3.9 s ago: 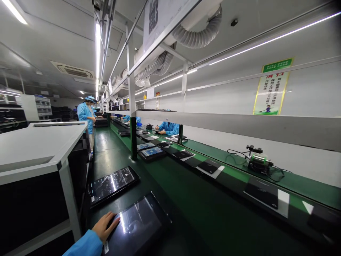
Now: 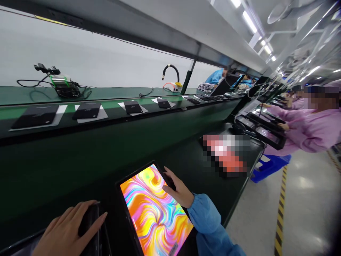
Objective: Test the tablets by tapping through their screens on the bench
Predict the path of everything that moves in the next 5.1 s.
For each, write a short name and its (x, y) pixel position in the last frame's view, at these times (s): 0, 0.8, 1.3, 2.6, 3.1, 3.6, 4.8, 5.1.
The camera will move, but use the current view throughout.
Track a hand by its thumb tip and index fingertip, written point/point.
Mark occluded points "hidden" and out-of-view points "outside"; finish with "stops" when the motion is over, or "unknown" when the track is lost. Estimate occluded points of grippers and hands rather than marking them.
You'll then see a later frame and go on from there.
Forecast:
right hand: (164, 187)/(165, 167) (161, 200)/(164, 169) (157, 225)/(157, 184) (139, 254)/(137, 223) (146, 255)/(143, 220) (147, 244)/(145, 218) (164, 227)/(160, 207) outside/(138, 228)

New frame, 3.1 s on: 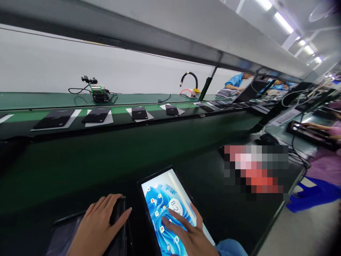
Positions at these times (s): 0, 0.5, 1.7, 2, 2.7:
right hand: outside/(164, 222) (167, 248)/(165, 220) (183, 235)/(180, 213) outside/(158, 230) (160, 251)/(159, 218)

